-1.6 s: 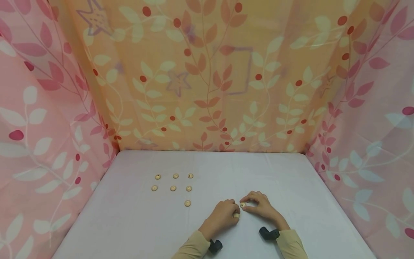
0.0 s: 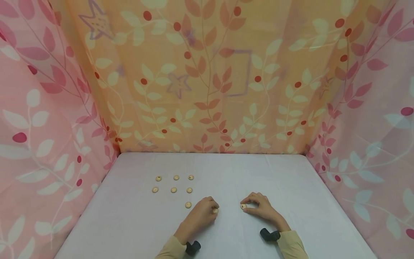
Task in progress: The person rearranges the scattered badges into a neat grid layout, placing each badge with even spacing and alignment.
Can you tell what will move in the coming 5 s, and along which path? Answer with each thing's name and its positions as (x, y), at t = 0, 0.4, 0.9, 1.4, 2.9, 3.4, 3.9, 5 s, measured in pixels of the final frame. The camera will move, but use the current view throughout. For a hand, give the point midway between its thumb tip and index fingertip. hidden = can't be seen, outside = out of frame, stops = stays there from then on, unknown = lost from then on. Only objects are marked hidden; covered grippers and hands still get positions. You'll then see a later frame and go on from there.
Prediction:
small round cream badge: (215, 211) (207, 207) (197, 205) (187, 203) (150, 204) stops
small round cream badge with dark mark: (243, 206) (243, 206) (243, 206) (243, 206) (243, 206) (243, 206) (238, 206) (200, 200)
left hand: (216, 212) (208, 208) (198, 206) (187, 204) (150, 204) stops
right hand: (243, 208) (243, 208) (243, 208) (243, 208) (243, 208) (243, 208) (238, 208) (198, 203)

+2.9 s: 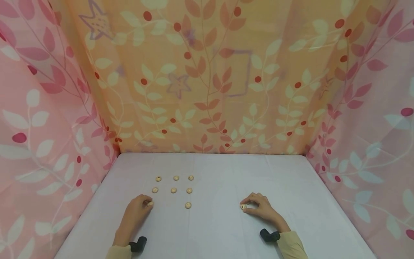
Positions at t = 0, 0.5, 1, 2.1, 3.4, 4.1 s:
small round cream badge with dark mark: (243, 206) (243, 207) (238, 207) (200, 200) (174, 201) (170, 203)
right hand: (243, 209) (242, 208) (237, 209) (198, 203) (172, 203) (167, 206)

